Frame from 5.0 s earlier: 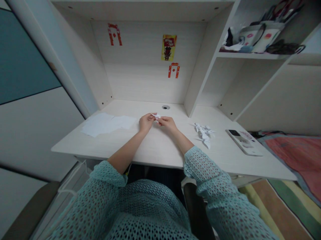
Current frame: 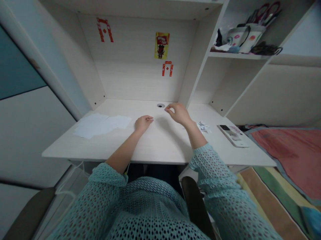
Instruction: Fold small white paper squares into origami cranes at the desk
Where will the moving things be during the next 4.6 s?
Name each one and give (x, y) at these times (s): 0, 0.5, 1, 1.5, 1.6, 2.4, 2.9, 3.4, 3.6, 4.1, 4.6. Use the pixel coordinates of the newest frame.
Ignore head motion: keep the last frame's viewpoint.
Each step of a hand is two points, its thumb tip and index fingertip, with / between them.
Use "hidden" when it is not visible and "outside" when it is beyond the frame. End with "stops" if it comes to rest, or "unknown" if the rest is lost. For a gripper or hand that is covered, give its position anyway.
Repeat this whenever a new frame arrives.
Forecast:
white paper square: (120, 122) (120, 122) (119, 122) (151, 118) (152, 118) (158, 114) (158, 114) (157, 115) (156, 116) (157, 110) (155, 112)
left hand: (153, 120)/(153, 119) (135, 119)/(132, 114) (132, 120)/(131, 114) (153, 120)/(154, 110) (155, 122)/(157, 110) (150, 117)/(145, 107) (150, 117)/(145, 108) (154, 119)/(149, 109) (153, 117)/(147, 109) (148, 110)/(146, 109) (150, 113)/(146, 112)
right hand: (166, 110)/(166, 111) (154, 121)/(151, 119) (153, 121)/(150, 118) (154, 115)/(154, 114) (154, 115)/(156, 113) (163, 115)/(165, 111) (161, 117)/(163, 109) (157, 120)/(159, 111) (157, 120)/(158, 112) (162, 115)/(161, 109) (157, 119)/(155, 113)

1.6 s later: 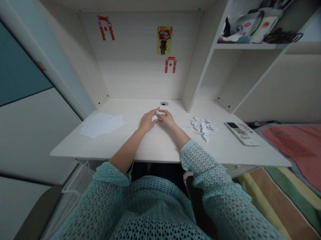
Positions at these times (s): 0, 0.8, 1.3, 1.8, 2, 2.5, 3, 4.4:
white paper square: (155, 117) (162, 112) (161, 112) (160, 113) (159, 114) (161, 108) (159, 110) (160, 112)
left hand: (159, 120)/(160, 108) (153, 115)/(147, 105) (154, 115)/(148, 106) (157, 117)/(152, 107) (156, 116)/(150, 107) (151, 108)/(149, 108) (153, 111)/(149, 110) (154, 113)/(153, 109)
right hand: (157, 113)/(159, 111) (166, 112)/(168, 109) (164, 115)/(166, 106) (161, 118)/(162, 109) (160, 118)/(162, 110) (166, 113)/(164, 107) (160, 117)/(158, 111) (161, 114)/(161, 109)

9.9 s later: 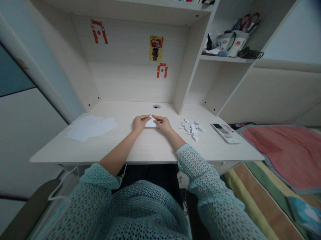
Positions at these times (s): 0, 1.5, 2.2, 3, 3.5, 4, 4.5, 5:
white paper square: (151, 122) (151, 119) (153, 117) (154, 117) stops
left hand: (151, 118)/(150, 116) (146, 115)/(146, 117) (153, 116)/(151, 117) (155, 121)/(153, 124) stops
right hand: (154, 121)/(151, 116) (151, 121)/(154, 125) (153, 119)/(156, 124) (155, 118)/(158, 123) (158, 118)/(160, 121) (162, 115)/(162, 120) (163, 114)/(163, 118) (166, 113)/(165, 118)

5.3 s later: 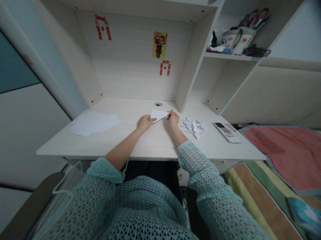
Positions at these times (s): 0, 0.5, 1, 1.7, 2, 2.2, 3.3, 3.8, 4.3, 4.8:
left hand: (156, 119)/(154, 120) (154, 118)/(151, 118) (154, 116)/(152, 113) (146, 109)/(147, 112) (145, 109)/(147, 113) (143, 109)/(146, 113) (152, 114)/(152, 118) (150, 109)/(153, 114) (153, 115)/(152, 115) (149, 113)/(150, 115)
right hand: (173, 109)/(169, 114) (157, 120)/(159, 119) (159, 115)/(159, 117) (154, 121)/(154, 123) (154, 121)/(154, 124) (154, 122)/(154, 124) (157, 115)/(156, 119) (158, 116)/(158, 117) (162, 112)/(161, 114) (162, 115)/(165, 108)

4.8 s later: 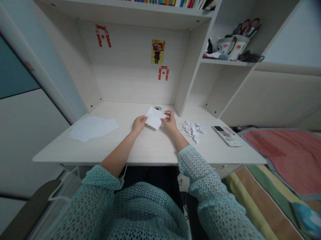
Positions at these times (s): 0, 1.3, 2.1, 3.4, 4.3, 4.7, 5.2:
left hand: (148, 118)/(149, 119) (150, 116)/(151, 120) (154, 121)/(152, 115) (153, 120)/(153, 116) (150, 118)/(150, 117) (151, 118)/(151, 118) (149, 116)/(150, 117)
right hand: (161, 119)/(164, 112) (163, 115)/(162, 116) (157, 120)/(157, 117) (157, 121)/(156, 118) (155, 120)/(156, 121) (153, 121)/(155, 125) (154, 121)/(155, 124)

